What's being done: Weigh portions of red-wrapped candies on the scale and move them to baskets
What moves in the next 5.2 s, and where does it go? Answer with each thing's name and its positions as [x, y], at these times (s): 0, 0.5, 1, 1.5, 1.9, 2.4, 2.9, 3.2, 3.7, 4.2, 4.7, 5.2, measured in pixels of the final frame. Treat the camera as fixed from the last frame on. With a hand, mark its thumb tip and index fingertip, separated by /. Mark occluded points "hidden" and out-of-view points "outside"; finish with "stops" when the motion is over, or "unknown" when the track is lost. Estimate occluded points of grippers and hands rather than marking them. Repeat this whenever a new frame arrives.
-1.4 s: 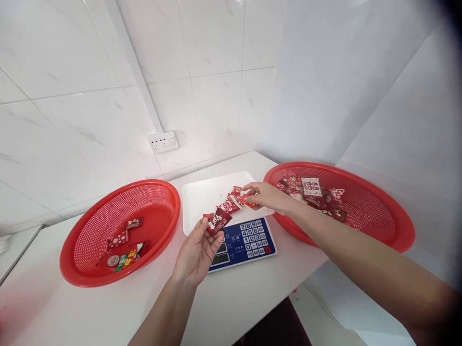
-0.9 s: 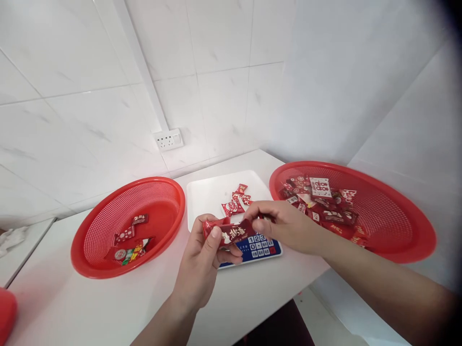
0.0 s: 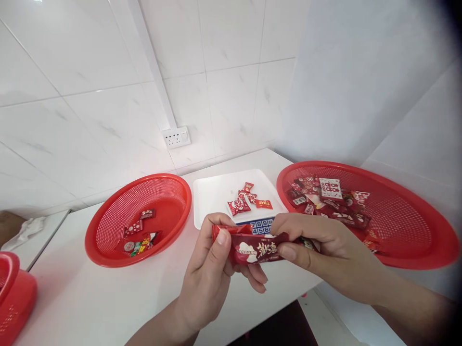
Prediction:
dark red candy packet with white label: [256, 249] [259, 250] [258, 245] [258, 248] [255, 239] [257, 208] [252, 205] stops
small bright red candy: [230, 232] [231, 234] [231, 250] [240, 274] [222, 246] [224, 247] [219, 241] [229, 269] [256, 299] [260, 288] hidden hidden
left hand: [227, 229]/[236, 232] [231, 233]/[237, 233] [223, 221]/[239, 232] [230, 230]/[244, 268] [244, 247]/[242, 255] [236, 246]/[234, 242] [222, 243]/[221, 236] [237, 272]/[234, 269] [267, 312]/[262, 299] [261, 305]/[252, 285] [240, 254]/[240, 244] [237, 213]/[236, 199]
right hand: [277, 247]/[282, 261] [279, 246]/[274, 256] [287, 243]/[274, 246] [283, 241]/[262, 243] [284, 223]/[257, 207] [266, 203]/[260, 199] [244, 204]/[241, 204] [241, 271]/[235, 259] [262, 307]/[267, 315] [264, 279]/[264, 286] [301, 204]/[302, 191] [250, 207]/[240, 200]

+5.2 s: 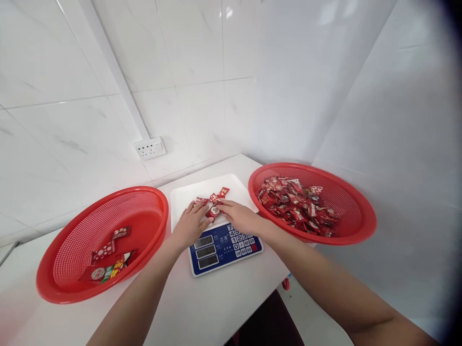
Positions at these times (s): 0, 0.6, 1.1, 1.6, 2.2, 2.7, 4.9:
left hand: [213, 219]/[213, 205] [222, 249]/[223, 230] [221, 251]/[222, 232] [213, 252]/[212, 231] [195, 258]/[195, 238] [219, 213]/[209, 195] unknown
right hand: [225, 211]/[216, 205] [277, 213]/[267, 207] [261, 193]/[258, 193] [216, 194]/[215, 187] [198, 216]/[192, 202] [251, 222]/[249, 200] [270, 222]/[268, 204]

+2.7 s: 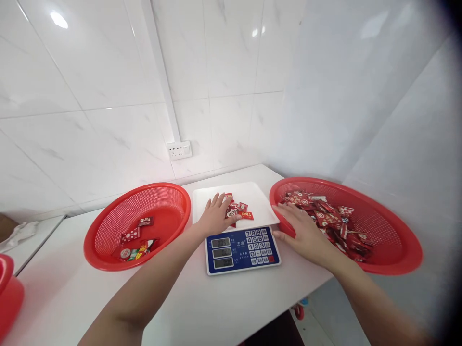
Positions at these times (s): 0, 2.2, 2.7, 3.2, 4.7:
red plastic basket: [139, 226] hidden [29, 287] stops
red plastic basket: [7, 288] hidden hidden [123, 226] [137, 227]
right hand: [272, 230]/[272, 208] [293, 233]/[291, 215] [292, 234]/[290, 218] [291, 234]/[288, 219] [245, 210]/[239, 207]

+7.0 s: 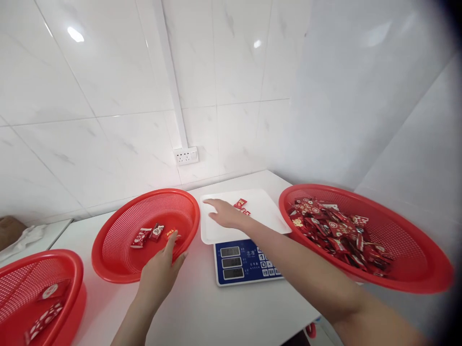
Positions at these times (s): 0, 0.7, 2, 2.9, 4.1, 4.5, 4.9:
handful of red-wrapped candies: hidden hidden hidden [323, 221] [254, 208] [246, 205] [252, 212]
left hand: [182, 249]/[175, 232] [186, 255]/[185, 240] unknown
right hand: [210, 215]/[201, 202] [222, 206]/[218, 198] [338, 236]/[329, 228] [320, 220]/[317, 215] [260, 196]/[260, 197] [251, 193]/[251, 193] [261, 195]/[263, 187]

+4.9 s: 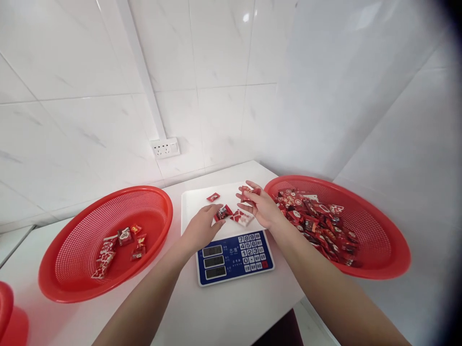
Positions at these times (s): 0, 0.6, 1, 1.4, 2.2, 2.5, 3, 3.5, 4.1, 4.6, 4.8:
handful of red-wrapped candies: [235, 209] [233, 211] [234, 209] [222, 216] stops
red and white patterned candy packet: hidden hidden hidden hidden hidden hidden hidden hidden [286, 206] [277, 209] [255, 212]
left hand: [223, 220]/[225, 206] [219, 210]/[222, 205] [217, 212]/[224, 204] [211, 245]/[216, 230] [200, 256]/[201, 242] [206, 252]/[206, 238] [210, 251]/[209, 237] [210, 253]/[210, 239] [210, 256]/[211, 241] [218, 255]/[220, 242] [215, 256]/[220, 243]
right hand: [243, 192]/[245, 182] [238, 216]/[235, 216] [243, 206]/[241, 195] [227, 217]/[224, 205] [260, 213]/[253, 205] [300, 222]/[291, 216] [291, 217]/[277, 210] unknown

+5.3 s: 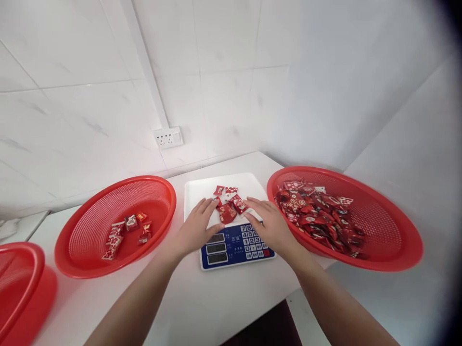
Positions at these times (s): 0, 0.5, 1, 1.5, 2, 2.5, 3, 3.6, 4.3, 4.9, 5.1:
left hand: [222, 222]/[220, 201] [245, 215]/[242, 197] [215, 211]/[215, 198] [185, 243]/[187, 232] [187, 243]/[188, 231] [187, 249]/[187, 237] [188, 249]/[187, 240] [195, 251]/[196, 239] [193, 253]/[195, 242] stops
right hand: [247, 214]/[241, 202] [277, 251]/[270, 241] [297, 244]/[291, 233] [299, 237]/[296, 224] [298, 231]/[291, 220] [281, 199]/[279, 193] [291, 221]/[279, 209] [301, 229]/[291, 225] [307, 222]/[298, 220] [298, 220]/[297, 215] [301, 218]/[300, 213]

